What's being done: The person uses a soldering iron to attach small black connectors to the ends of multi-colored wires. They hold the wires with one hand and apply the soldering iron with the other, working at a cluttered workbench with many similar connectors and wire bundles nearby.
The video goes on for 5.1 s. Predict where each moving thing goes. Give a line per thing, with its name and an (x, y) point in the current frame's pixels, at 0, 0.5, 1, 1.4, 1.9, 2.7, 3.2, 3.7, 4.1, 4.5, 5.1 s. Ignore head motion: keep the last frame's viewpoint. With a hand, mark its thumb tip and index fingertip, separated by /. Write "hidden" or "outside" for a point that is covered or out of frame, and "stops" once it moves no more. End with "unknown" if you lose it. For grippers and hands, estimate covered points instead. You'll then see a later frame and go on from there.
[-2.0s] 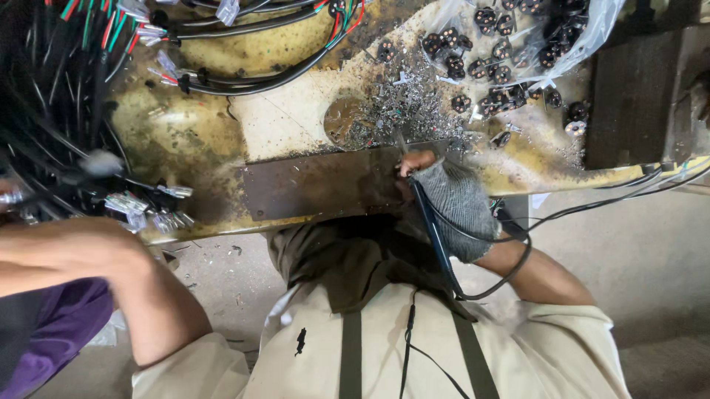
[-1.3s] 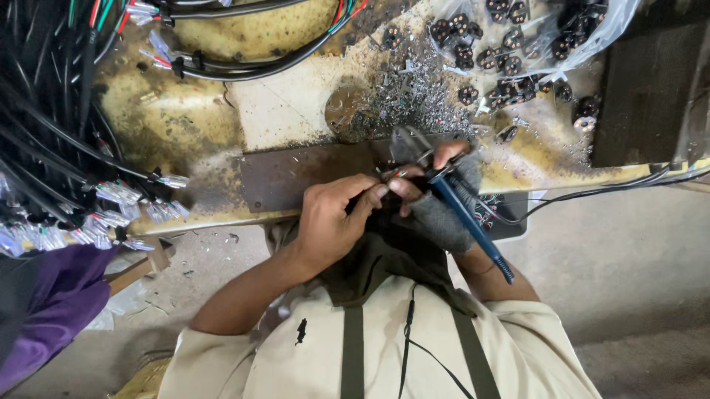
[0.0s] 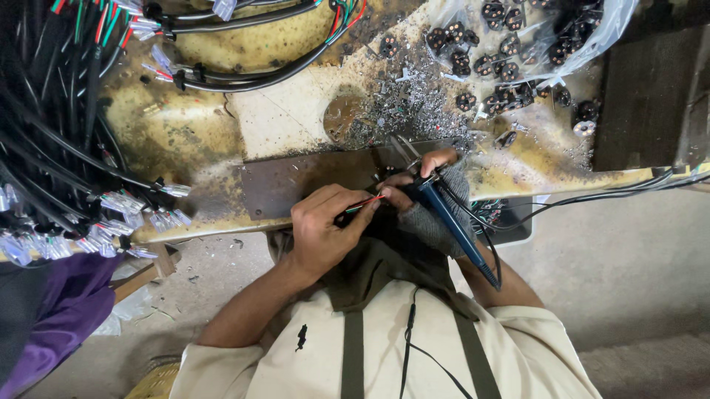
blue-handled soldering iron: (436, 203) (424, 206) (454, 233) (452, 237) (461, 233) (447, 244) (456, 240) (461, 215) (416, 196) (443, 229) (434, 217)
black cable with colored wires: (353, 208) (335, 157) (345, 202) (357, 195) (363, 195) (366, 196) (367, 195) (363, 191) (363, 197) (370, 197) (352, 201)
left hand: (371, 201)/(363, 195) (349, 155)/(336, 157) (370, 192)/(362, 187) (373, 186)/(362, 186) (376, 188)/(364, 186) (379, 190)/(365, 188) (380, 190)/(367, 188) (379, 185)/(365, 184) (378, 199)/(366, 182) stops
right hand: (385, 193)/(393, 187) (394, 190)/(415, 170) (417, 204)/(431, 193) (417, 214)/(429, 209) (423, 205)/(432, 203) (425, 215)/(438, 211) (414, 224)/(427, 221) (433, 197)/(452, 178) (377, 201)/(393, 180) (393, 218)/(405, 206) (383, 192)/(386, 185)

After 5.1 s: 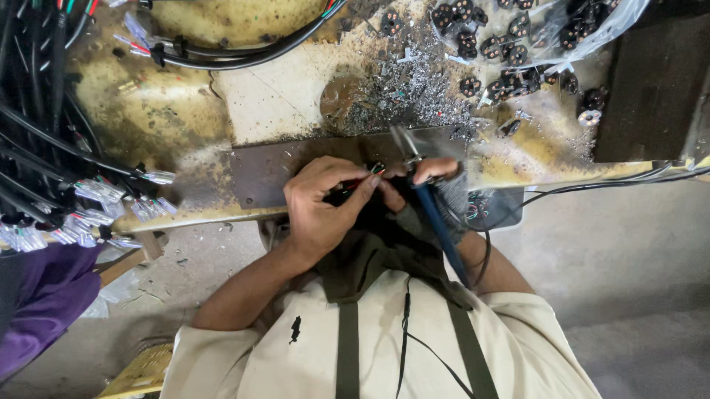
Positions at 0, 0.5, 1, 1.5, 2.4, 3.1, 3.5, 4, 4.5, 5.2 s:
blue-handled soldering iron: (428, 204) (437, 189) (431, 199) (407, 198) (405, 199) (439, 235) (456, 221) (503, 148) (448, 208) (497, 125)
black cable with colored wires: (346, 187) (368, 185) (339, 179) (357, 180) (334, 192) (346, 187) stops
small round black connector: (378, 170) (378, 185) (362, 195) (361, 173) (361, 170) (368, 171) stops
left hand: (372, 180)/(365, 171) (364, 182)/(361, 175) (349, 160)/(343, 159) (357, 182)/(352, 179) (353, 178)/(349, 173) (362, 176)/(354, 170) (363, 173)/(352, 173) stops
right hand: (378, 178)/(380, 170) (380, 179)/(389, 176) (376, 192)/(391, 179) (367, 191)/(393, 172) (364, 190)/(388, 173) (408, 207)/(423, 199) (425, 186)/(444, 178) (524, 125)/(501, 122) (432, 180)/(445, 172) (470, 96)/(494, 83)

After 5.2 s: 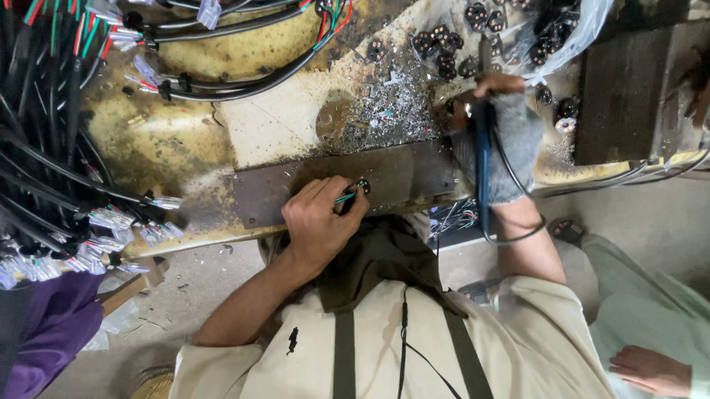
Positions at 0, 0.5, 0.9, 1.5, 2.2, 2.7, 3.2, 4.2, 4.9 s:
blue-handled soldering iron: (483, 135) (441, 191) (462, 157) (420, 201) (415, 201) (412, 200) (404, 213) (404, 215) (420, 248)
black cable with colored wires: (343, 199) (344, 199) (347, 197) (348, 197) (355, 193) (336, 185) (330, 184) (352, 198) (340, 200)
small round black connector: (455, 106) (438, 129) (422, 149) hidden hidden hidden hidden hidden (396, 164)
left hand: (357, 188)/(348, 192) (360, 188)/(350, 192) (360, 187)/(351, 190) (362, 187)/(350, 191) (351, 189)/(354, 195) (341, 177)/(337, 177) (343, 164)/(334, 171) (353, 196)/(346, 191) (358, 195)/(347, 195)
right hand: (456, 109)/(477, 97) (423, 170)/(419, 148) (418, 161)/(437, 123) (377, 182)/(412, 164) (375, 182)/(404, 160) (371, 183)/(399, 163) (363, 197)/(396, 177) (369, 203)/(385, 179) (398, 218)/(412, 213)

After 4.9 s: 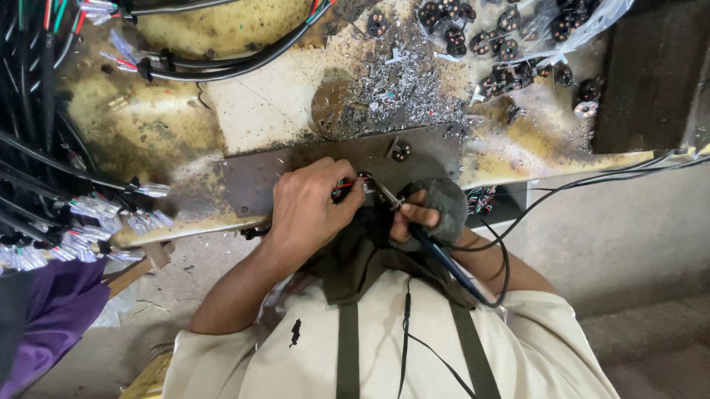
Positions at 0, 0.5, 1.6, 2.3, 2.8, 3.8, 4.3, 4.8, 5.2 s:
blue-handled soldering iron: (424, 237) (435, 233) (441, 223) (450, 189) (458, 185) (428, 191) (431, 192) (438, 190) (453, 190)
black cable with colored wires: (341, 187) (347, 185) (345, 187) (350, 190) (338, 188) (206, 207) (205, 29) stops
black cable with colored wires: hidden hidden hidden hidden hidden hidden hidden (119, 172) (385, 180)
small round black connector: (401, 151) (401, 151) (401, 151) (407, 162) (417, 149) (386, 160) stops
left hand: (360, 182)/(349, 182) (363, 182)/(347, 180) (360, 183)/(344, 180) (364, 183)/(348, 186) (351, 186)/(338, 185) (349, 131)/(292, 66) (63, 143)/(28, 117) (148, 190)/(144, 172) (382, 201)/(373, 205)
right hand: (401, 205)/(416, 200) (400, 208)/(409, 202) (405, 208)/(412, 200) (401, 163)/(441, 144) (409, 162)/(455, 143) (386, 173)/(418, 152) (387, 173)/(418, 152) (402, 169)/(431, 156) (394, 178)/(439, 155)

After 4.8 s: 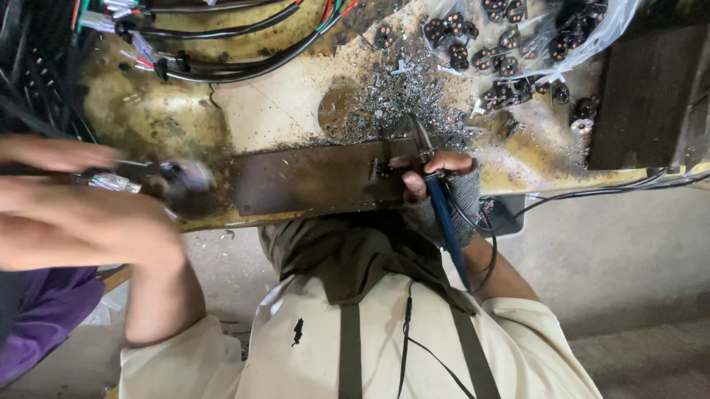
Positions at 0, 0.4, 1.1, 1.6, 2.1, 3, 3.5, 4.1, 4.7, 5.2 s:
blue-handled soldering iron: (437, 199) (452, 201) (446, 206) (443, 204) (443, 203) (441, 206) (438, 206) (416, 214) (449, 239) (440, 246)
black cable with colored wires: (128, 166) (386, 188) (375, 194) (371, 189) (375, 198) (372, 189) (344, 198) (335, 186) (347, 191) (351, 191)
small round black connector: (385, 170) (385, 170) (385, 170) (385, 170) (385, 170) (385, 170) (385, 170) (372, 180) stops
left hand: (155, 184)/(151, 167) (381, 208)/(373, 212) (363, 192)/(361, 186) (360, 193)/(361, 182) (365, 202)/(368, 184) (369, 197)/(379, 217) (369, 194)/(358, 189) (360, 183)/(352, 179) (367, 189)/(358, 186) (371, 190)/(361, 186)
right hand: (402, 178)/(431, 167) (394, 186)/(439, 166) (386, 192)/(394, 188) (385, 189)/(394, 187) (384, 192)/(395, 187) (380, 192)/(407, 180) (381, 194)/(389, 190) (393, 192)/(401, 186) (416, 213)/(429, 207) (411, 219)/(424, 216)

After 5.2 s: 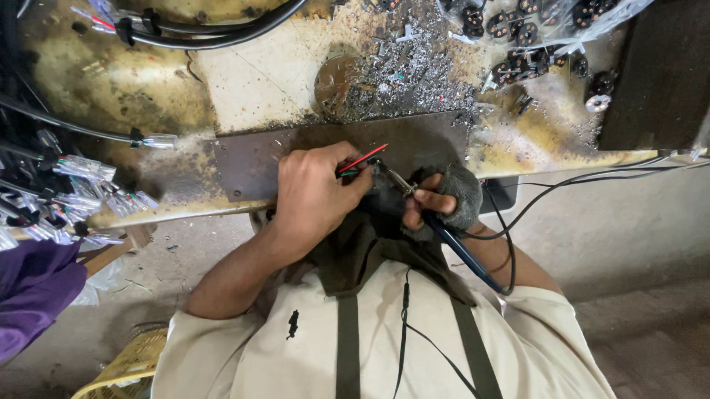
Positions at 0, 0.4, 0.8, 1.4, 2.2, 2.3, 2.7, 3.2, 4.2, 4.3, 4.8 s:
blue-handled soldering iron: (437, 226) (466, 220) (455, 223) (439, 233) (440, 179) (443, 184) (429, 197) (441, 177) (406, 187) stops
black cable with colored wires: (346, 170) (350, 165) (350, 167) (355, 169) (354, 166) (356, 165) (345, 177) (368, 168) (356, 168) (340, 181) (337, 188)
left hand: (367, 168)/(357, 165) (367, 169)/(357, 166) (371, 169)/(358, 172) (373, 171)/(359, 173) (374, 172)/(358, 165) (375, 173)/(359, 165) (367, 174)/(363, 157) (362, 169)/(358, 162) (357, 170)/(353, 168) (362, 171)/(361, 170) (368, 185)/(369, 183)
right hand: (407, 198)/(422, 195) (427, 189)/(442, 184) (424, 198)/(436, 193) (416, 204)/(427, 205) (384, 160)/(423, 144) (389, 165)/(424, 152) (387, 175)/(396, 169) (380, 162)/(407, 151) (368, 174)/(390, 168) (374, 173)/(391, 172) (374, 181)/(387, 172)

